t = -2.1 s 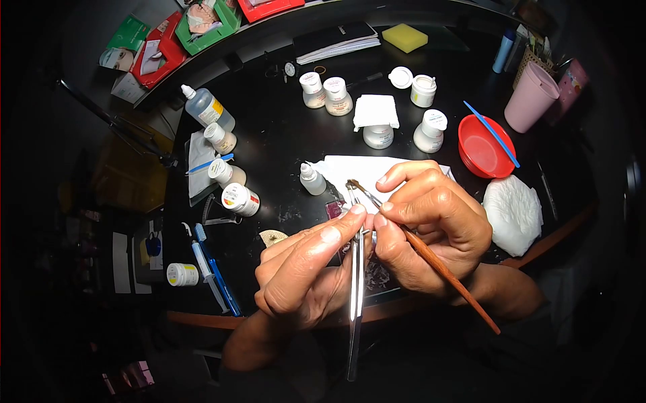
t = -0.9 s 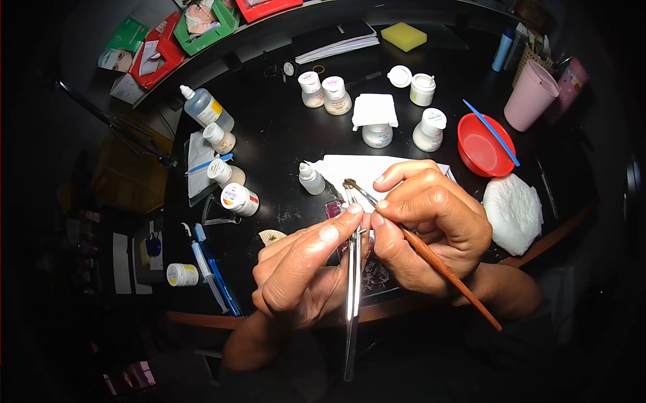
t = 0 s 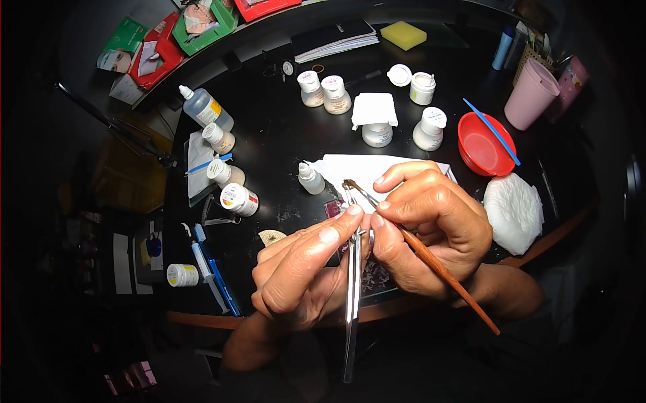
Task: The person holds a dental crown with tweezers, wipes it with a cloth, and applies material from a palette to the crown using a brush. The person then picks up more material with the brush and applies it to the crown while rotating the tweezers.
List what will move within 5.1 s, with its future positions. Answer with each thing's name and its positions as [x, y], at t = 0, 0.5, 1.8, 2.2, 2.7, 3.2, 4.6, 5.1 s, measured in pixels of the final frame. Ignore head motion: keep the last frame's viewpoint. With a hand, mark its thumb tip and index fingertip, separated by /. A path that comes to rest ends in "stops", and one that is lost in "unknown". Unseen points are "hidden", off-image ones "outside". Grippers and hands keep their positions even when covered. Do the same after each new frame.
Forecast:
metal locking tweezers: [353, 275] [354, 276] [324, 272] [343, 271] [329, 265] [332, 270] [352, 268] [352, 268]
small dental crown: [347, 184] [348, 185] [334, 179] [337, 179] [329, 175] [330, 176] [339, 181] [340, 180]
wooden-handled fine brush: [422, 252] [422, 253] [439, 243] [413, 255] [430, 269] [420, 259] [402, 256] [404, 254]
left hand: [376, 239]/[331, 219] [374, 238]/[338, 217] [351, 220]/[278, 196] [371, 232]/[302, 205] [349, 219]/[270, 185] [350, 221]/[272, 189] [360, 229]/[305, 213] [360, 227]/[307, 212]
right hand: [380, 220]/[388, 216] [378, 221]/[390, 220] [403, 226]/[407, 220] [394, 234]/[392, 227] [401, 264]/[408, 260] [395, 255]/[400, 248] [380, 244]/[378, 236] [380, 243]/[378, 234]

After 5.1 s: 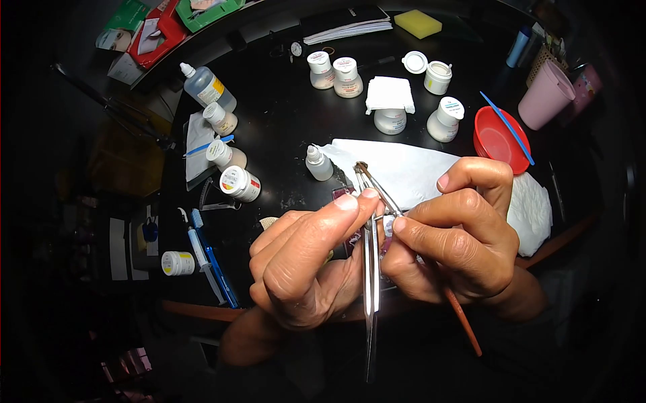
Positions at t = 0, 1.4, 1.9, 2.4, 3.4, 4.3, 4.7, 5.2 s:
metal locking tweezers: [371, 267] [372, 268] [371, 268] [370, 269] [370, 268] [367, 268] [367, 268] [287, 160]
wooden-handled fine brush: [426, 253] [428, 254] [429, 253] [431, 255] [433, 257] [434, 258] [440, 264] [506, 246]
left hand: [377, 220]/[327, 202] [394, 220]/[342, 203] unknown
right hand: [399, 239]/[402, 230] [399, 237]/[404, 229] [402, 237]/[406, 227] [401, 240]/[408, 228] [407, 238]/[413, 231] [405, 239]/[413, 231] [412, 242]/[422, 237] [483, 231]/[499, 217]

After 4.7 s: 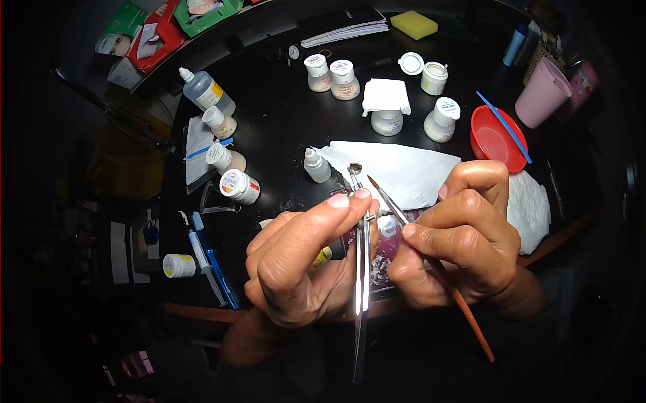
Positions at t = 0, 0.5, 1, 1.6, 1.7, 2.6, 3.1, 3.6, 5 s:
metal locking tweezers: [362, 267] [284, 163] [282, 152] [266, 168] [264, 169] [257, 163] [273, 156] [296, 169] [304, 173]
small dental crown: [355, 168] [367, 165] [360, 154] [315, 162] [310, 165] [312, 165] [345, 161] [373, 199] [380, 203]
wooden-handled fine brush: [435, 263] [500, 244] [507, 226] [411, 287] [404, 283] [401, 279] [459, 291] [468, 283] [447, 289]
left hand: [381, 218]/[326, 196] [317, 173]/[280, 115] [299, 167]/[281, 108] [254, 169]/[250, 135] [255, 169]/[251, 136] [262, 166]/[265, 135] [285, 169]/[279, 115] [312, 191]/[311, 116] [327, 202]/[322, 126]
right hand: [408, 241]/[417, 236] [477, 229]/[491, 215] [477, 222]/[480, 196] [389, 275]/[386, 268] [384, 268]/[378, 263] [377, 269]/[375, 260] [428, 277]/[428, 265] [420, 260]/[438, 241] [409, 250]/[423, 265]

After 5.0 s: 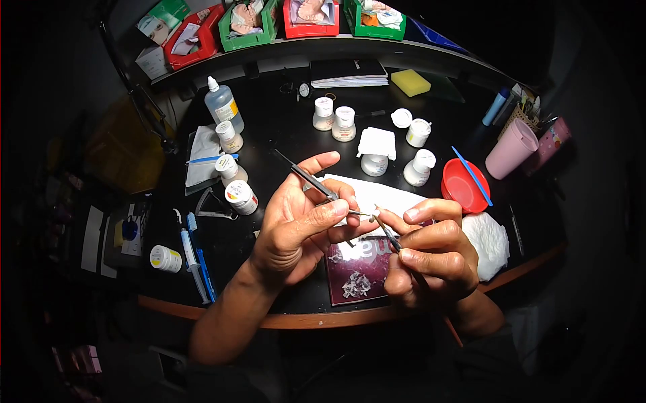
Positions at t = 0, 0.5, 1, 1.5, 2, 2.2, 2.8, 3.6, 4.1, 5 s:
wooden-handled fine brush: [419, 276] [420, 278] [419, 278] [422, 279] [421, 279] [421, 280] [422, 280] [427, 277] [423, 275] [432, 269]
right hand: [390, 251]/[402, 254] [392, 254]/[403, 258] [390, 255]/[402, 257] [393, 255]/[406, 257] [393, 255]/[406, 257] [392, 256]/[406, 258] [393, 256]/[407, 257] [398, 254]/[415, 252] [398, 253]/[411, 253] [405, 247]/[418, 242]

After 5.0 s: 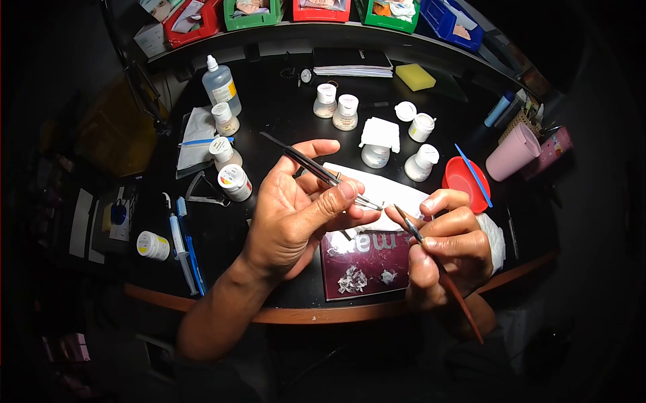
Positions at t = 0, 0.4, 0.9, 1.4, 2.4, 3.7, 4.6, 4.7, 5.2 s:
metal locking tweezers: [320, 172] [310, 171] [286, 152] [303, 159] [283, 154] [319, 174] [317, 174] stops
small dental crown: [382, 208] [374, 192] [337, 167] [341, 177] [350, 178] [378, 210] stops
wooden-handled fine brush: [440, 270] [448, 260] [400, 270] [394, 270] [400, 260] [422, 271] stops
left hand: [344, 184]/[334, 145] [335, 175]/[326, 146] [304, 157]/[286, 130] [314, 170]/[293, 137] [323, 164]/[304, 132] [343, 180]/[334, 171] [338, 177]/[330, 167] stops
right hand: [411, 244]/[428, 241] [420, 236]/[433, 231] [371, 263]/[371, 258] [366, 264]/[366, 258] [366, 260]/[370, 254] [393, 254]/[420, 248] [397, 249]/[417, 244] [395, 248]/[417, 243] [392, 251]/[417, 246]

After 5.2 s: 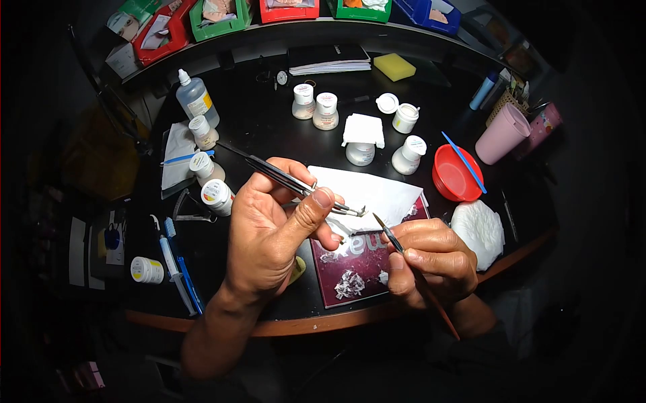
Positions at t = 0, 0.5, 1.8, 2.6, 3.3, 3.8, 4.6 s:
metal locking tweezers: [292, 182] [289, 181] [289, 182] [261, 174] hidden hidden [288, 184]
small dental crown: [362, 212] [365, 211] [358, 214] [314, 196] hidden hidden [348, 215]
wooden-handled fine brush: [416, 273] [416, 276] [420, 271] [388, 278] [380, 276] [380, 273] [406, 271]
left hand: [322, 189]/[308, 175] [326, 197]/[308, 177] [321, 194]/[305, 175] [290, 177]/[287, 160] unknown
right hand: [384, 256]/[410, 251] [385, 258]/[405, 255] [389, 253]/[408, 249] [359, 269]/[364, 266] [351, 268]/[353, 264] [348, 269]/[350, 264] [377, 266]/[394, 254]

